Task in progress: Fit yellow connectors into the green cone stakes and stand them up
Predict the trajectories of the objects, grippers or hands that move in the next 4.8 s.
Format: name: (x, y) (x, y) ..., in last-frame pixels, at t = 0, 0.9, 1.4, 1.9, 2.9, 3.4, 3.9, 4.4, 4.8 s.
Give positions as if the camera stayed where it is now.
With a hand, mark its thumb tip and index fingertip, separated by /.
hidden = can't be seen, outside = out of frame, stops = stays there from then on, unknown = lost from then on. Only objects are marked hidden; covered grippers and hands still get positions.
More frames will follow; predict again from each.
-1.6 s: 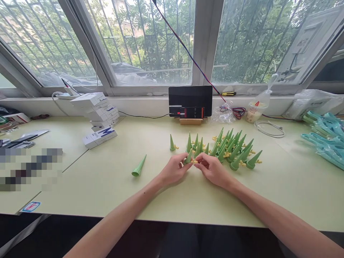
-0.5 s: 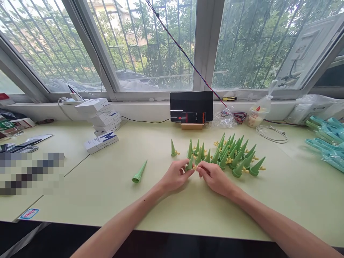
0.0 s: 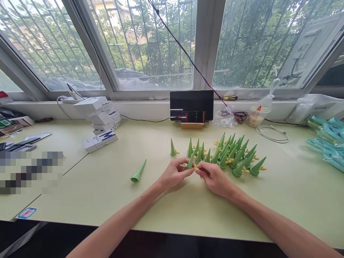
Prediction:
green cone stake: (190, 163) (190, 163) (190, 164) (190, 166) (162, 145) (165, 150) (169, 150) stops
green cone stake: (138, 173) (138, 173) (138, 173) (138, 173) (138, 173) (138, 173) (138, 173) (147, 172) (153, 172)
yellow connector: (196, 168) (196, 169) (196, 169) (196, 170) (167, 144) (169, 149) (172, 150) stops
left hand: (195, 170)/(195, 169) (196, 171)/(197, 171) (197, 171)/(197, 172) (196, 171)/(197, 172) (166, 145)/(164, 145) (168, 151)/(167, 153) (162, 154)/(162, 147) (146, 164)/(146, 164) (157, 151)/(156, 156)

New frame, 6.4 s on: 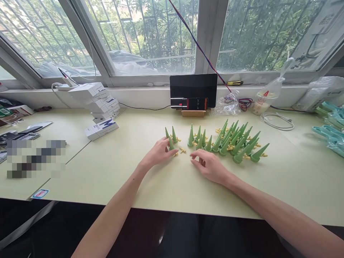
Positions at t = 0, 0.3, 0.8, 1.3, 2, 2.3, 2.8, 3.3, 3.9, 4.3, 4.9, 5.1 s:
green cone stake: (171, 144) (172, 146) (173, 144) (171, 137) (180, 147) (180, 147) (181, 148) (184, 148) (189, 145) (190, 147) stops
yellow connector: (183, 150) (183, 150) (185, 152) (190, 156) (192, 157) (192, 158) (194, 160) (193, 156) (195, 148) (194, 149) stops
left hand: (178, 149)/(177, 148) (179, 152)/(178, 149) (180, 148)/(176, 149) (177, 141)/(176, 142) (179, 137)/(182, 148) (180, 138)/(182, 149) (181, 140)/(182, 151) (183, 142)/(182, 152) (186, 146)/(190, 148) (188, 148)/(191, 151) (190, 150)/(189, 153) (190, 151)/(189, 155)
right hand: (194, 160)/(190, 159) (187, 162)/(179, 151) (189, 158)/(183, 156) (197, 158)/(190, 159) (197, 158)/(191, 157) (198, 159)/(190, 158) (196, 158)/(195, 160) (194, 155)/(194, 160) (199, 149)/(194, 149) (197, 151)/(194, 151) stops

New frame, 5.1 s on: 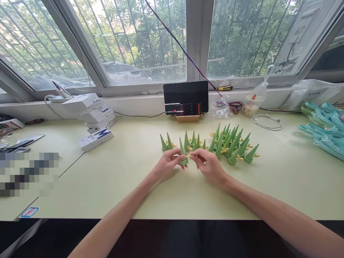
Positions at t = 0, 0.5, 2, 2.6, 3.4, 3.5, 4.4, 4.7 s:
left hand: (186, 156)/(186, 160) (186, 157)/(187, 159) (185, 154)/(181, 162) (190, 163)/(186, 163) (187, 157)/(186, 160) (187, 157)/(185, 161) (188, 159)/(190, 159) (187, 155)/(187, 161)
right hand: (193, 157)/(191, 158) (192, 157)/(191, 161) (191, 158)/(190, 160) (193, 156)/(198, 166) (192, 156)/(191, 160) (192, 156)/(191, 161) (190, 155)/(195, 164) (192, 156)/(195, 164)

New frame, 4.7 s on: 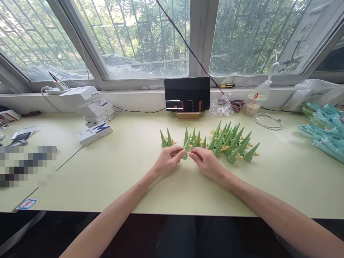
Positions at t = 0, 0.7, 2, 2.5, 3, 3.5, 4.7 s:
left hand: (186, 152)/(186, 157) (188, 159)/(190, 156) (187, 155)/(186, 154) (187, 155)/(188, 154) (187, 153)/(185, 158) (187, 156)/(188, 154) (187, 157)/(190, 152)

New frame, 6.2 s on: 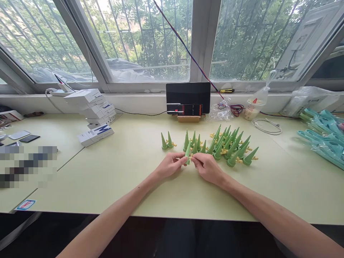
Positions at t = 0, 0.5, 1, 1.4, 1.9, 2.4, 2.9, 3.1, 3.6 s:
left hand: (189, 158)/(190, 164) (189, 160)/(193, 158) (189, 160)/(194, 157) (189, 161)/(193, 156) (189, 161)/(193, 155) (189, 161)/(194, 157) (189, 161)/(193, 158) (189, 161)/(191, 161) (188, 163)/(182, 164)
right hand: (193, 158)/(199, 167) (192, 158)/(201, 166) (192, 159)/(202, 167) (193, 159)/(203, 167) (192, 159)/(203, 167) (193, 159)/(203, 167) (193, 159)/(204, 167) (193, 158)/(201, 167) (190, 160)/(190, 164)

